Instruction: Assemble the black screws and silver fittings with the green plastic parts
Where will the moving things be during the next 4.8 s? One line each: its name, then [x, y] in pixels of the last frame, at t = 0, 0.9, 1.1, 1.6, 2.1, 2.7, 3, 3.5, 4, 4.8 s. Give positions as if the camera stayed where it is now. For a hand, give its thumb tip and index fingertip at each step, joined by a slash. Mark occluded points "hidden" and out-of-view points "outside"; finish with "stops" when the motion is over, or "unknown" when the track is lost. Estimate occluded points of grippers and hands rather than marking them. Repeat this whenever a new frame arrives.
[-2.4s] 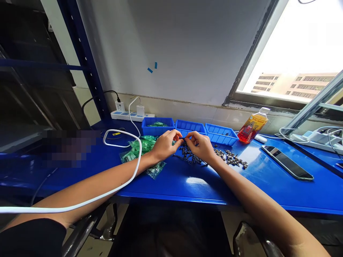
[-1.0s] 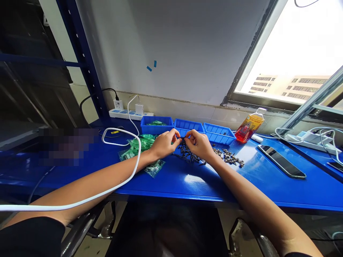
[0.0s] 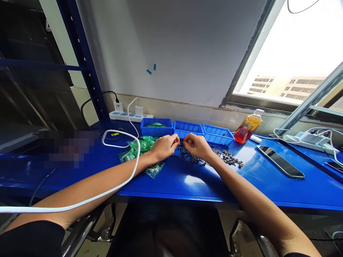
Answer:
black screw: [181, 141] [182, 140] [182, 140] [183, 140] [206, 131] hidden hidden hidden hidden hidden
left hand: [178, 144]/[178, 144] [178, 141]/[178, 140] [178, 140]/[178, 140] [180, 143]/[179, 143] [174, 155]/[174, 157] [177, 143]/[177, 145] [179, 143]/[179, 144] [178, 143]/[178, 145] [179, 144]/[179, 145] [181, 144]/[181, 148]
right hand: [184, 144]/[185, 144] [184, 143]/[184, 142] [184, 142]/[184, 141] [185, 142]/[185, 141] [204, 131]/[203, 132] [183, 148]/[178, 146] [182, 145]/[180, 145] stops

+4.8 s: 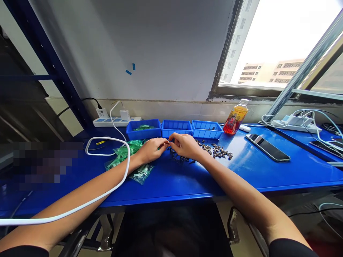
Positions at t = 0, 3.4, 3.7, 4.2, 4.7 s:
left hand: [169, 145]/[170, 148] [166, 148]/[163, 154] [167, 147]/[164, 153] [165, 144]/[163, 149] [166, 144]/[163, 149]

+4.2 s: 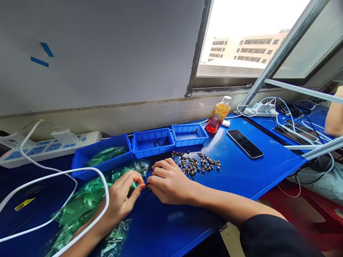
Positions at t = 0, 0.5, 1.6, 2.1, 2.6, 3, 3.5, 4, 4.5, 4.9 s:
right hand: [147, 184]/[152, 185] [147, 184]/[152, 184] [147, 184]/[151, 183] [146, 186]/[152, 184] [146, 186]/[152, 184] [144, 190]/[153, 186] [211, 147]/[211, 146] [240, 150]/[248, 144] [243, 149]/[252, 143] [238, 146]/[246, 133]

